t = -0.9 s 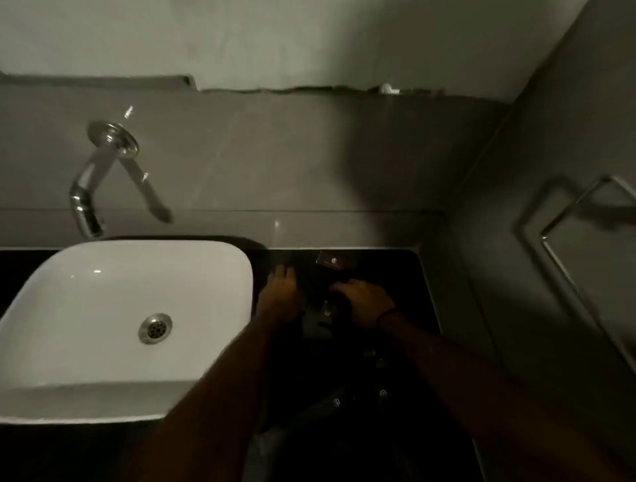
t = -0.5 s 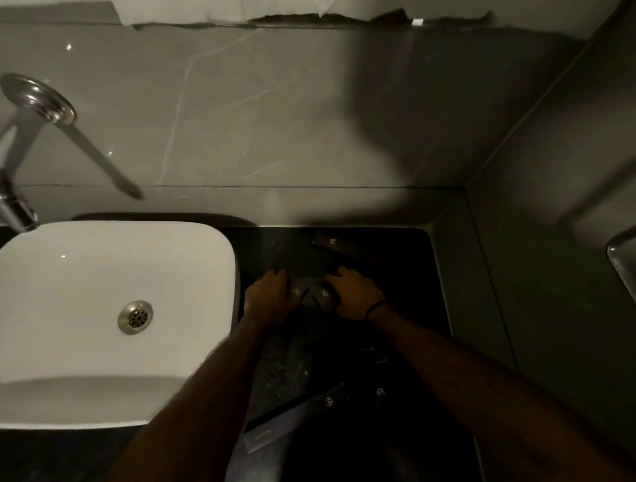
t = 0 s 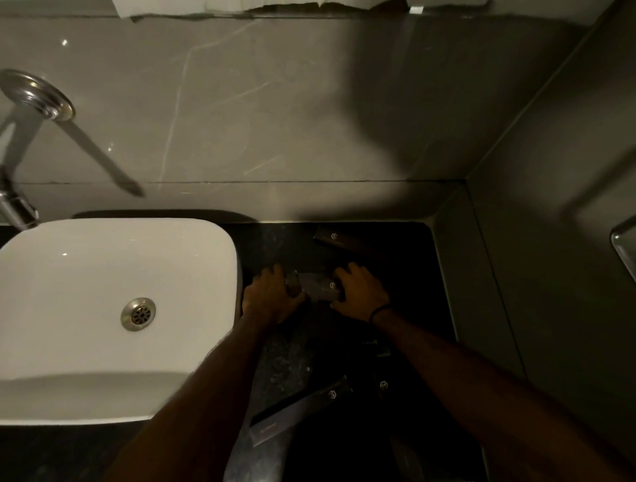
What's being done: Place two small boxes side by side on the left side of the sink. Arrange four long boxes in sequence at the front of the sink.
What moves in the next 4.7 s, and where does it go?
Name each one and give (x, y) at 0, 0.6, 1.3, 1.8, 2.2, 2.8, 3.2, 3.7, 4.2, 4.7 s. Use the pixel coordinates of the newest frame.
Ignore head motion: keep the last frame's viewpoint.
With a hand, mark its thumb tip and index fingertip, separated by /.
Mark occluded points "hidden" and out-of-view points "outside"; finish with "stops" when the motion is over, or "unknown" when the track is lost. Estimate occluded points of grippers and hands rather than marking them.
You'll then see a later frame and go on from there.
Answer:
small square brown box: (326, 288) (308, 283) (315, 285) stops
long gray-brown box: (300, 412) (300, 412) (300, 412) (300, 412) (300, 412) (300, 412) (308, 399) (275, 417) stops
long brown box: (397, 427) (397, 427) (397, 427) (397, 427) (397, 427) (397, 427) (397, 427) (350, 408) (322, 419) (322, 419)
long brown box: hidden hidden hidden hidden hidden hidden (435, 351) (414, 377) (391, 406) (401, 375)
small dark bottle: (370, 343) (370, 343) (370, 343) (372, 342) (373, 315) (374, 278) stops
small dark bottle: (384, 355) (384, 355) (384, 355) (385, 353) (388, 323) (392, 282) (387, 284) stops
left hand: (307, 296)/(280, 270) (286, 296)/(287, 274) (294, 301)/(288, 259) (366, 351)/(376, 324) (371, 335)/(374, 315) (379, 287)/(369, 260) (348, 393)/(338, 353) (288, 386)/(273, 369) (317, 324)/(309, 302) (355, 252)/(363, 234)
right hand: (333, 307)/(336, 277) (320, 296)/(319, 271) (339, 299)/(347, 268) (408, 357)/(403, 329) (385, 347)/(382, 321) (391, 290)/(398, 278) (420, 347)/(433, 323) (329, 390)/(345, 357) (369, 402)/(385, 372) (381, 358)/(396, 335)

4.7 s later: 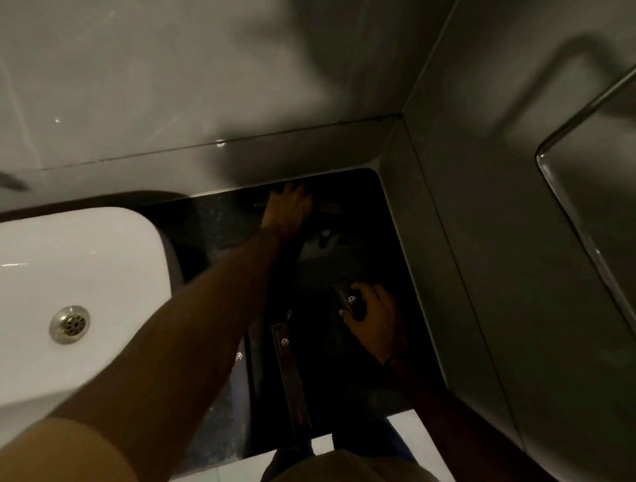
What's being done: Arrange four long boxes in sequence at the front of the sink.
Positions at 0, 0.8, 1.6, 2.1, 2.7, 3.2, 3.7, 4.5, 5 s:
long gray-brown box: (240, 398) (240, 398) (240, 398) (240, 398) hidden hidden (241, 391) (253, 383) (247, 377)
long brown box: (291, 380) (291, 380) (291, 380) (291, 380) (291, 380) (291, 380) (292, 381) (289, 386) (292, 394)
long brown box: (303, 205) (344, 366) (344, 360) stops
long brown box: (366, 323) (387, 344) (387, 348) (387, 351) (387, 351) (387, 351) (387, 351) (387, 351) (381, 348)
left hand: (299, 212)/(306, 191) (309, 347)/(334, 325) (234, 276)/(234, 251) (253, 269)/(241, 233) (330, 240)/(326, 226) (317, 256)/(313, 233) (241, 361)/(223, 345) (257, 374)/(244, 357) (305, 357)/(296, 335)
right hand: (341, 313)/(353, 288) (351, 325)/(367, 295) (273, 268)/(266, 244) (293, 257)/(287, 210) (349, 240)/(344, 234) (346, 259)/(353, 243) (275, 369)/(288, 329) (275, 369)/(292, 333) (354, 346)/(367, 321)

